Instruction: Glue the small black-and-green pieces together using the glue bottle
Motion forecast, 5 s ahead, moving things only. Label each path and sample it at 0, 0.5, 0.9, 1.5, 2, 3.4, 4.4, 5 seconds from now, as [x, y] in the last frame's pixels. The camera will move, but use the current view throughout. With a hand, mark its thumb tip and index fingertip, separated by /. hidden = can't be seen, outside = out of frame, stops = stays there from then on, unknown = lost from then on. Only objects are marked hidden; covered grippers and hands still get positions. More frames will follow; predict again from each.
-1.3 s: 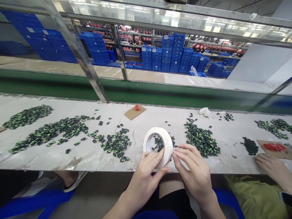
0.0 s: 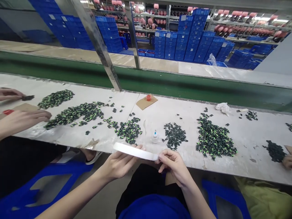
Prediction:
white tape roll: [135, 152] [124, 146] [129, 147] [150, 169] [166, 173] hidden [173, 186] [187, 193]
scrap of white tape: hidden hidden hidden hidden hidden [206, 170] [195, 195] [222, 185]
left hand: [131, 158]/[145, 150] [129, 147]/[138, 140] [147, 147]/[143, 136] [162, 167]/[163, 155] [175, 169]/[177, 156] [187, 168]/[191, 173] [191, 191]/[192, 197] [192, 192]/[195, 199]
right hand: [158, 155]/[156, 160] [162, 146]/[158, 149] [164, 143]/[158, 142] [180, 153]/[176, 153] [187, 156]/[182, 157] [207, 175]/[219, 163] [201, 188]/[199, 197] [224, 175]/[234, 179]

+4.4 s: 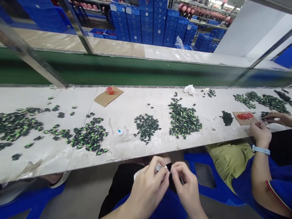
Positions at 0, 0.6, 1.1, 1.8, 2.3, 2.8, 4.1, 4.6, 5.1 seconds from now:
white tape roll: [147, 175] [161, 175] [161, 169] [167, 158] [162, 140] [147, 139] [149, 145] [150, 142] [148, 142]
glue bottle with blue tip: [122, 133] [122, 133] [122, 133] [122, 133] [130, 134] [131, 144] [133, 147] [128, 156] [124, 159]
scrap of white tape: [170, 173] [194, 154] [193, 150] [193, 150] hidden hidden hidden hidden hidden
left hand: [164, 172]/[167, 176] [166, 173]/[170, 177] [162, 166]/[167, 158] [134, 160]/[142, 147] [133, 135]/[131, 129] [133, 146]/[138, 136] [130, 139]/[138, 145] [125, 140]/[142, 156] [126, 156]/[141, 151]
right hand: [175, 165]/[175, 173] [195, 146]/[203, 146] [166, 173]/[175, 161] [165, 163]/[164, 158] [157, 146]/[153, 146] [141, 144]/[140, 147] [146, 145]/[141, 140] [141, 141]/[137, 139] [143, 144]/[139, 143]

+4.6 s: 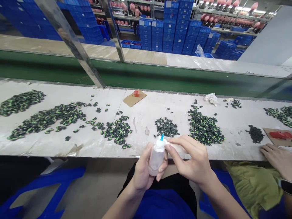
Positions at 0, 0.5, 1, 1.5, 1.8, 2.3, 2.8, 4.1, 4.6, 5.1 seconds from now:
white tape roll: [177, 148] [176, 147] [174, 145] [171, 146] [172, 148] [171, 154] [170, 150] [169, 149] [169, 145] [164, 147]
glue bottle with blue tip: [157, 157] [156, 159] [157, 162] [156, 168] [157, 169] [154, 169] [155, 161] [155, 160] [153, 154] [149, 154]
left hand: [155, 141]/[166, 160] [158, 157]/[169, 155] [153, 151]/[168, 163] [152, 154]/[163, 179] [152, 152]/[158, 188] [138, 166]/[168, 167] [152, 159]/[162, 160] [155, 149]/[165, 162] [157, 157]/[161, 151] [151, 148]/[150, 150]
right hand: [169, 145]/[165, 143] [172, 149]/[168, 146] [167, 149]/[165, 144] [170, 149]/[162, 148] [168, 154]/[162, 154] [168, 154]/[159, 158] [167, 149]/[159, 147] [165, 149]/[159, 148] [166, 148]/[163, 143] [161, 151]/[159, 145]

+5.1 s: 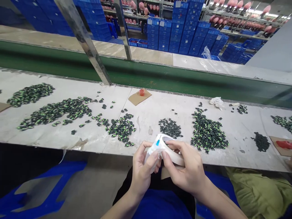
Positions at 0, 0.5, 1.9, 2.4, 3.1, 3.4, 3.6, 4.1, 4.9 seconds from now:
white tape roll: [173, 150] [175, 148] [157, 149] [179, 122] [170, 95] stops
glue bottle with blue tip: [154, 155] [154, 157] [159, 160] [145, 163] [135, 149] [144, 144] [148, 146] [158, 149] [159, 147]
left hand: [156, 149]/[154, 151] [156, 150]/[158, 156] [163, 161]/[165, 173] [140, 166]/[153, 183] [132, 147]/[146, 148] [136, 143]/[152, 141] [140, 138]/[155, 143] [157, 147]/[166, 146] [162, 145]/[167, 150]
right hand: [167, 153]/[165, 147] [167, 149]/[166, 142] [162, 140]/[169, 137] [172, 122]/[176, 120] [163, 100]/[161, 98] [152, 152]/[153, 145] [154, 145]/[156, 138] [166, 150]/[164, 141] [167, 150]/[163, 147]

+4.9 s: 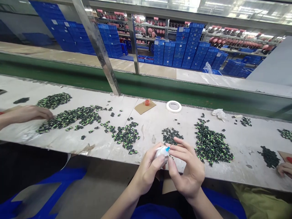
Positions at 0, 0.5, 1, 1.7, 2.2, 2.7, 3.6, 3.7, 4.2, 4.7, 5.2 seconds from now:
glue bottle with blue tip: [162, 155] [164, 155] [168, 153] [167, 154] [168, 156] [166, 154] [165, 157] [165, 158] [166, 172] [164, 170] [164, 168]
left hand: [165, 153]/[169, 158] [165, 155]/[167, 156] [163, 155]/[171, 146] [168, 156]/[175, 151] [168, 160]/[167, 148] [166, 159]/[164, 145] [164, 160]/[167, 150] [164, 161]/[167, 151] [162, 157]/[166, 157] [162, 155]/[166, 160] [168, 164]/[167, 157]
right hand: [169, 158]/[166, 153] [170, 157]/[172, 152] [173, 154]/[173, 147] [173, 157]/[175, 144] [173, 159]/[176, 144] [170, 157]/[176, 146] [170, 160]/[168, 157] [169, 160]/[168, 157] [173, 161]/[172, 157] [173, 161]/[169, 159] [171, 165]/[170, 158]

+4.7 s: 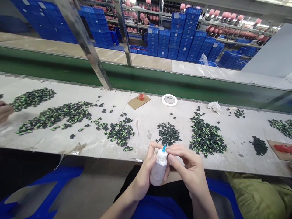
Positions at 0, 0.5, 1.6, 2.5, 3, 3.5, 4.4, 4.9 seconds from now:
glue bottle with blue tip: [159, 167] [159, 164] [168, 166] [193, 150] [186, 144] [176, 145] [172, 145] [172, 145]
left hand: [156, 152]/[162, 155] [164, 160]/[162, 153] [173, 170]/[173, 159] [131, 128]/[133, 130] [154, 147]/[157, 146] [153, 145]/[156, 140] [153, 145]/[155, 142] [154, 145]/[155, 142]
right hand: [168, 156]/[164, 155] [166, 160]/[166, 154] [166, 172]/[163, 160] [196, 148]/[192, 146] [190, 143]/[186, 141] [178, 141]/[178, 146] [172, 142]/[173, 148] [172, 142]/[173, 148]

